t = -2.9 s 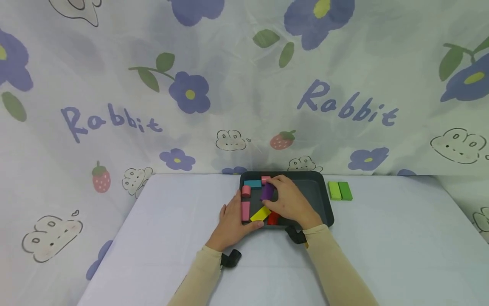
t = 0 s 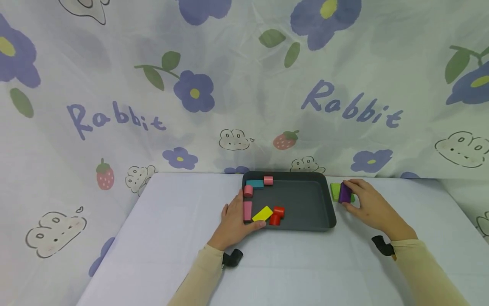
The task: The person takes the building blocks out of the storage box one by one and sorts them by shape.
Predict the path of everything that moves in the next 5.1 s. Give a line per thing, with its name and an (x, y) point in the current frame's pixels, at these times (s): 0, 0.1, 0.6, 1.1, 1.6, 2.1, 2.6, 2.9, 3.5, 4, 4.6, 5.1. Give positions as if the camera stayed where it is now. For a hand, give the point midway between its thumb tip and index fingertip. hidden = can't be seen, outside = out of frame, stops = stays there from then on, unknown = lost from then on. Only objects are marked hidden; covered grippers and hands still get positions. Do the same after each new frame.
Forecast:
purple rectangular block: (345, 193) (347, 192) (355, 189) stops
right hand: (339, 194) (340, 194) (348, 189) (352, 190) (351, 191) (349, 192) (349, 192) (350, 190) (337, 185) (319, 186) (295, 190) (278, 195)

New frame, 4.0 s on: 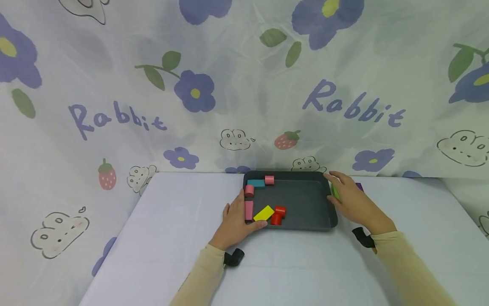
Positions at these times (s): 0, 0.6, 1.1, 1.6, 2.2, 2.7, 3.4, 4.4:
right hand: (320, 186) (296, 191) (279, 195) (264, 201) (250, 210) (248, 216) (250, 217) (256, 214)

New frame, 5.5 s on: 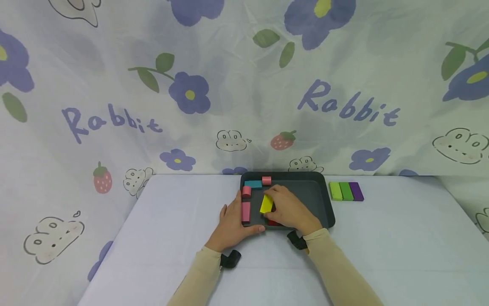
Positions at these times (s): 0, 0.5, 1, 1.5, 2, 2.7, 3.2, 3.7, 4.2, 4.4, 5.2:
yellow rectangular block: (267, 204) (272, 200) (286, 198) (305, 196) (319, 193) (339, 190) (354, 188) (362, 186) (366, 186) (367, 187) (365, 190)
right hand: (256, 206) (262, 202) (277, 199) (296, 197) (311, 195) (334, 190) (348, 189) (354, 188) (358, 188) (358, 188) (356, 192)

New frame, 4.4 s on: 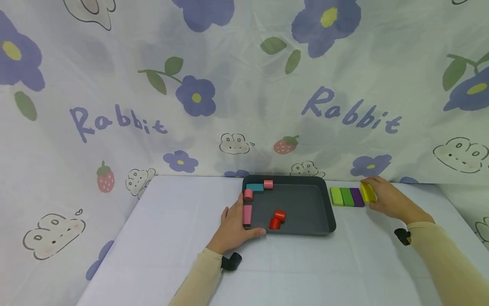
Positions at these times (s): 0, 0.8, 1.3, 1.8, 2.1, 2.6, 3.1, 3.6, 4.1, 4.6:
right hand: (359, 194) (357, 197) (357, 198) (357, 197) (353, 194) (340, 189) (317, 189) (289, 196) (266, 201) (253, 207)

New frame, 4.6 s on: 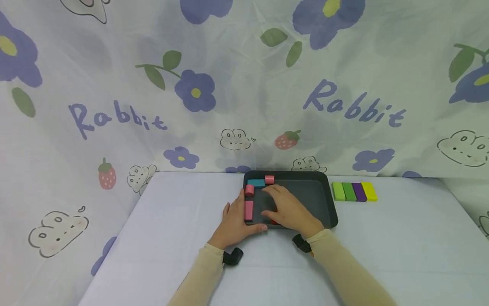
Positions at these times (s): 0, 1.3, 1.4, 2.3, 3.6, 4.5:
pink rectangular block: (248, 210) (249, 210) (249, 210) (249, 209) (267, 204) (290, 201)
right hand: (254, 203) (240, 210) (240, 210) (242, 209) (258, 205) (281, 204)

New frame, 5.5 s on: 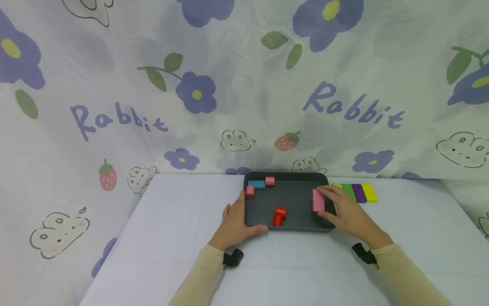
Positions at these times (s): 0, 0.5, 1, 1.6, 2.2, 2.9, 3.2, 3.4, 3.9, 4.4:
pink rectangular block: (319, 201) (331, 198) (343, 195) (357, 194) (367, 194) (379, 191) stops
right hand: (312, 203) (325, 200) (337, 197) (351, 197) (363, 196) (374, 193) stops

